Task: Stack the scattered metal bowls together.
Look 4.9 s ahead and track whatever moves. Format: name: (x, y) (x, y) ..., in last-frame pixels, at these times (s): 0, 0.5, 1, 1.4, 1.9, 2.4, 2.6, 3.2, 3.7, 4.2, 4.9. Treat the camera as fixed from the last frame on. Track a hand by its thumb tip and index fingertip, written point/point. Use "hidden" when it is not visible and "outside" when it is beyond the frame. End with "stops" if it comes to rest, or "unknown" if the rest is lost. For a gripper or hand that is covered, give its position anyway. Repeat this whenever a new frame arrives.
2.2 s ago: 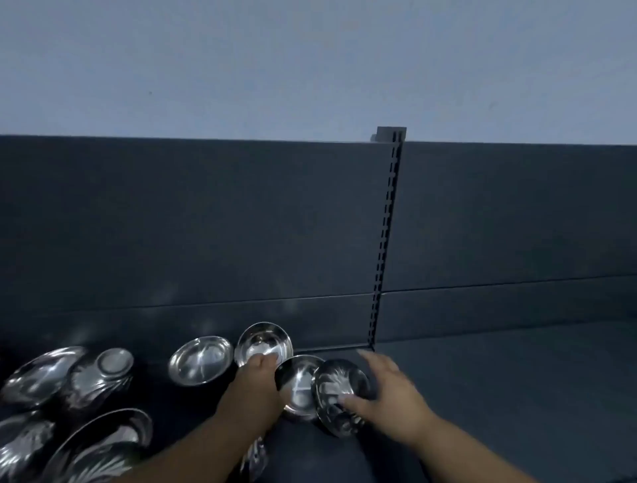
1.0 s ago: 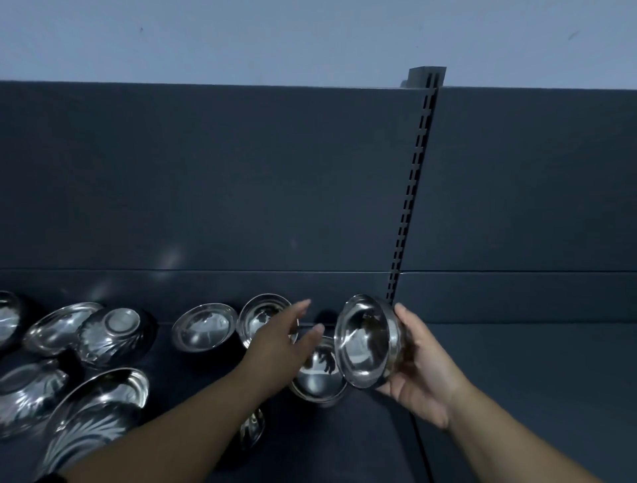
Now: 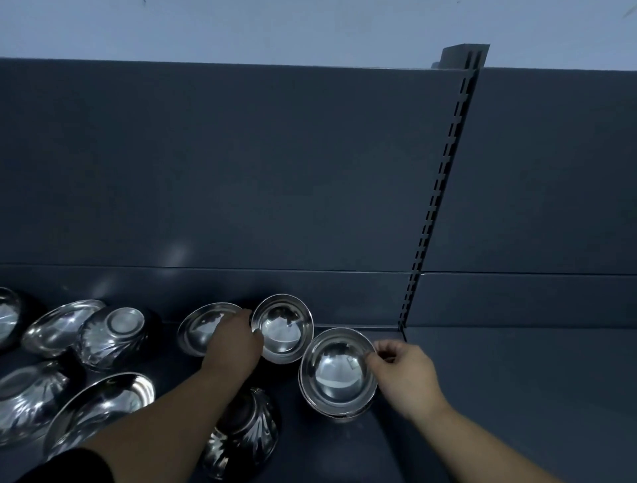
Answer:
steel bowl: (338, 410) (338, 410) (338, 410) (338, 410) (338, 410) (338, 410) (338, 410) (338, 410) (373, 375) (377, 363) (370, 362)
steel bowl: (338, 371) (340, 371) (345, 403) (344, 388) (347, 392) (350, 394) (350, 394) (350, 394) (375, 366) (378, 355) (370, 351)
steel bowl: (282, 328) (285, 304) (337, 364) (343, 360) (348, 363) (359, 387) (359, 387) (359, 387) (382, 358) (382, 345) (371, 339)
steel bowl: (241, 431) (241, 431) (241, 431) (241, 431) (252, 428) (340, 348) (346, 334) (337, 346) (365, 331) (371, 319) (368, 320)
left hand: (256, 330)/(253, 320) (251, 311)/(251, 300) (300, 363)/(297, 349) (280, 371)/(254, 340) (274, 449)/(236, 369) (342, 332)/(336, 340) (329, 304)/(330, 318) (298, 325)/(294, 330) (329, 326)/(335, 317) (347, 324)/(341, 311) (67, 462)/(50, 398)
right hand: (368, 354)/(366, 362) (370, 352)/(366, 367) (378, 363)/(370, 364) (364, 362)/(366, 355) (361, 361)/(366, 345) (355, 323)/(347, 291) (370, 298)/(359, 288) (358, 347)/(366, 309) (385, 380)/(393, 314) (393, 377)/(402, 309) outside/(215, 425)

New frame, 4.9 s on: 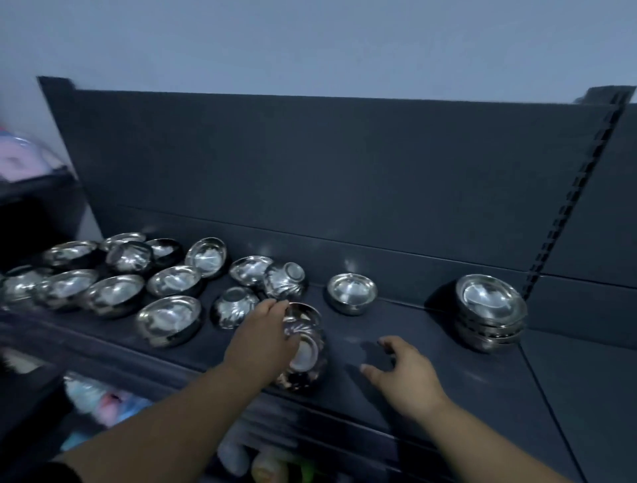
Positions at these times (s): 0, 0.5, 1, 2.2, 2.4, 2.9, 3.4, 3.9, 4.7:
steel bowl: (302, 359) (295, 352) (300, 302) (290, 316) (297, 313) (312, 313) stops
steel bowl: (351, 293) (351, 293) (351, 293) (348, 287) (350, 289) (330, 277) (318, 295) stops
steel bowl: (286, 281) (286, 281) (286, 281) (286, 281) (286, 281) (286, 281) (287, 280) (291, 282) (319, 262)
left hand: (301, 329)/(286, 294) (271, 341)/(267, 332) (268, 269)/(276, 298) (271, 306)/(278, 303) (274, 305)/(283, 307) (286, 283)/(284, 285) (291, 267)/(271, 265) (293, 272)/(270, 258) (310, 275)/(319, 266)
right hand: (358, 367)/(375, 340) (295, 355)/(334, 324) (305, 314)/(321, 299) (351, 298)/(360, 308) (356, 306)/(356, 311) (358, 281)/(351, 290) (352, 298)/(348, 314) (349, 298)/(347, 312) (361, 286)/(354, 306)

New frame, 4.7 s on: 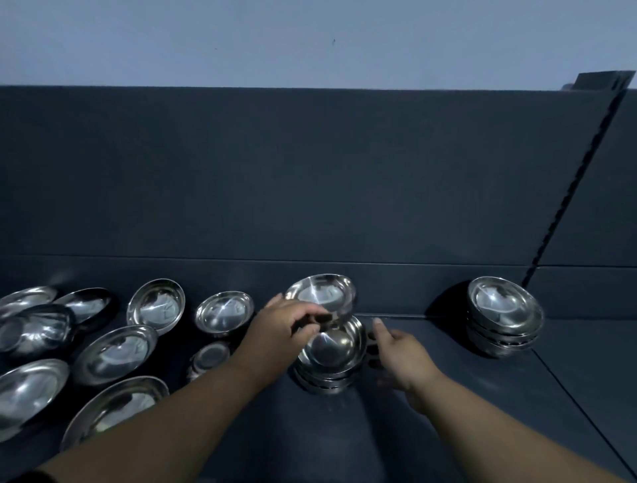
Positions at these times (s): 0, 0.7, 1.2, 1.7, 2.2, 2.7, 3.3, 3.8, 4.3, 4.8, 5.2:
steel bowl: (326, 382) (324, 385) (428, 382) (437, 357) (428, 355) stops
steel bowl: (327, 370) (326, 373) (425, 370) (435, 347) (430, 343) stops
steel bowl: (331, 348) (326, 360) (429, 356) (438, 334) (432, 329) stops
steel bowl: (320, 299) (329, 333) (428, 330) (434, 311) stops
steel bowl: (114, 409) (114, 409) (114, 409) (114, 409) (114, 409) (114, 409) (137, 413) (162, 397) stops
steel bowl: (209, 362) (209, 362) (209, 362) (209, 362) (209, 362) (192, 386) (213, 375) (171, 329) (149, 354) (164, 372) (165, 379)
steel bowl: (224, 313) (224, 313) (224, 313) (224, 313) (224, 313) (224, 313) (224, 313) (224, 313) (224, 313) (222, 312) (219, 299)
left hand: (320, 323)/(329, 309) (323, 354)/(301, 323) (429, 365)/(406, 322) (443, 345)/(416, 305) (336, 379)/(307, 333) (82, 446)/(55, 405) (122, 406)/(118, 388) (152, 354)/(149, 302) (122, 344)/(134, 344) (140, 360)/(144, 357) (141, 344)/(145, 339)
right hand: (374, 318)/(366, 342) (356, 335)/(353, 343) (440, 361)/(449, 331) (451, 345)/(455, 310) (379, 398)/(389, 382) (176, 422)/(214, 368) (204, 414)/(219, 339) (156, 347)/(193, 315) (195, 315)/(209, 326) (237, 325)/(232, 334) (244, 303)/(242, 307)

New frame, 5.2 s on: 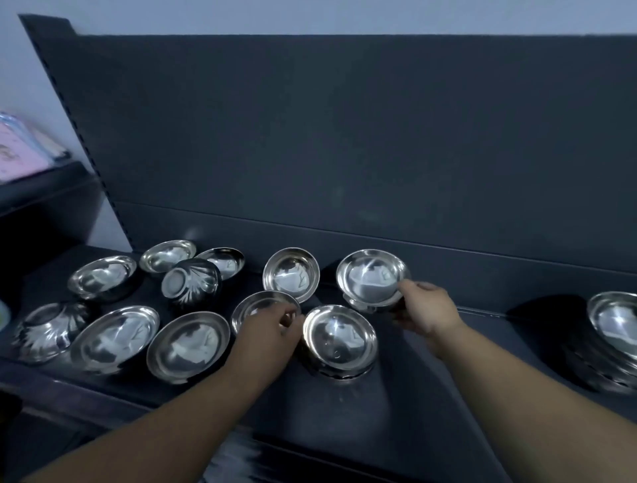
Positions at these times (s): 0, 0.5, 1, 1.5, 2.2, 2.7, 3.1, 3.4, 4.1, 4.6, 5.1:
steel bowl: (339, 369) (339, 369) (339, 369) (339, 369) (429, 407) (535, 403) (501, 367) stops
steel bowl: (339, 340) (339, 340) (339, 340) (339, 340) (432, 393) (538, 388) (507, 352) stops
steel bowl: (372, 279) (342, 328) (340, 331) (337, 346) (437, 378) (545, 373) (513, 336) stops
steel bowl: (264, 312) (266, 311) (311, 269) (347, 315) (443, 345) (538, 341) (519, 314) stops
steel bowl: (114, 340) (114, 340) (114, 340) (114, 340) (114, 340) (114, 340) (114, 340) (114, 340) (114, 340) (113, 339) (211, 336)
steel bowl: (188, 347) (188, 347) (188, 347) (188, 347) (188, 347) (188, 347) (188, 347) (188, 347) (188, 347) (211, 344) (259, 298)
left hand: (304, 314)/(303, 309) (283, 332)/(289, 324) (301, 311)/(308, 302) (317, 342)/(327, 310) (431, 402)/(411, 329) (546, 408)/(513, 333) (517, 399)/(465, 330) (393, 401)/(364, 339) (75, 415)/(62, 364) (96, 345)/(86, 348) (190, 342)/(193, 328)
right hand: (395, 286)/(392, 290) (375, 320)/(375, 337) (380, 309)/(380, 341) (388, 317)/(379, 327) (476, 363)/(471, 359) (587, 410)/(596, 368) (551, 397)/(563, 366) (456, 423)/(463, 391) (171, 386)/(206, 347) (223, 351)/(229, 344) (278, 303)/(267, 303)

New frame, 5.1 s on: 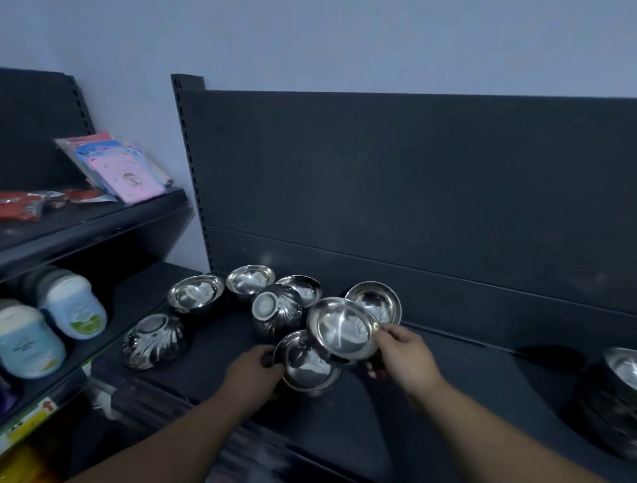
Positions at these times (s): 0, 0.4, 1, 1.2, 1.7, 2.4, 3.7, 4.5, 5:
steel bowl: (306, 362) (315, 382) (315, 382) (315, 382) (315, 382) (315, 382) (313, 384) (473, 458) outside
steel bowl: (343, 329) (324, 347) (326, 365) (326, 365) (326, 365) (326, 365) (321, 375) (478, 444) outside
steel bowl: (375, 303) (375, 303) (370, 310) (373, 312) (370, 294) (318, 344) (317, 361) (485, 429) outside
steel bowl: (277, 310) (277, 310) (281, 305) (283, 305) (271, 294) (282, 305) (321, 333) (497, 396) outside
left hand: (282, 366)/(283, 352) (285, 321)/(286, 338) (286, 316)/(266, 282) (297, 320)/(268, 279) (285, 314)/(253, 270) (293, 303)/(263, 281) (298, 330)/(303, 314) (471, 403)/(465, 366) outside
right hand: (374, 336)/(363, 335) (354, 341)/(347, 341) (380, 315)/(398, 321) (385, 315)/(408, 317) (390, 309)/(383, 310) (342, 338)/(350, 337) (341, 316)/(355, 317) (511, 414)/(524, 409) outside

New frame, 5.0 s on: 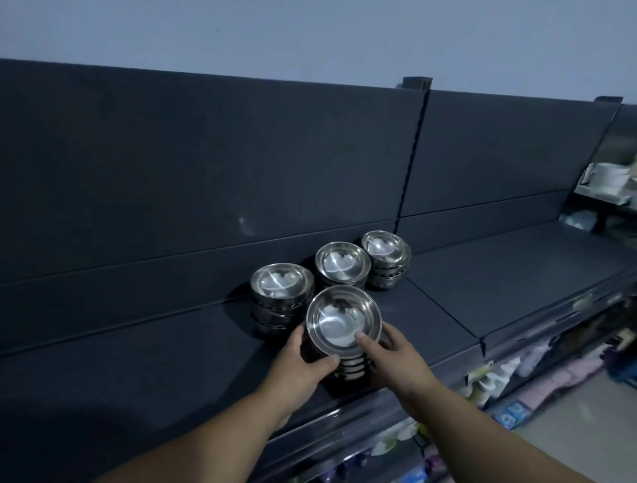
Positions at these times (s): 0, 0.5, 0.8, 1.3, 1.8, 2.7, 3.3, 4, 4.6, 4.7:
steel bowl: (345, 372) (350, 354) (350, 354) hidden hidden hidden hidden hidden hidden hidden
steel bowl: (344, 362) (351, 343) (351, 343) hidden hidden hidden hidden hidden hidden hidden
steel bowl: (344, 348) (351, 329) (351, 329) hidden hidden hidden hidden hidden hidden hidden
steel bowl: (343, 321) (352, 306) (352, 306) hidden hidden hidden hidden hidden hidden hidden
left hand: (342, 358)/(315, 317) (328, 373)/(304, 339) (181, 430)/(165, 385) outside outside outside outside outside outside outside
right hand: (355, 333)/(366, 318) (345, 367)/(372, 354) (256, 410)/(286, 382) outside outside outside outside outside outside outside

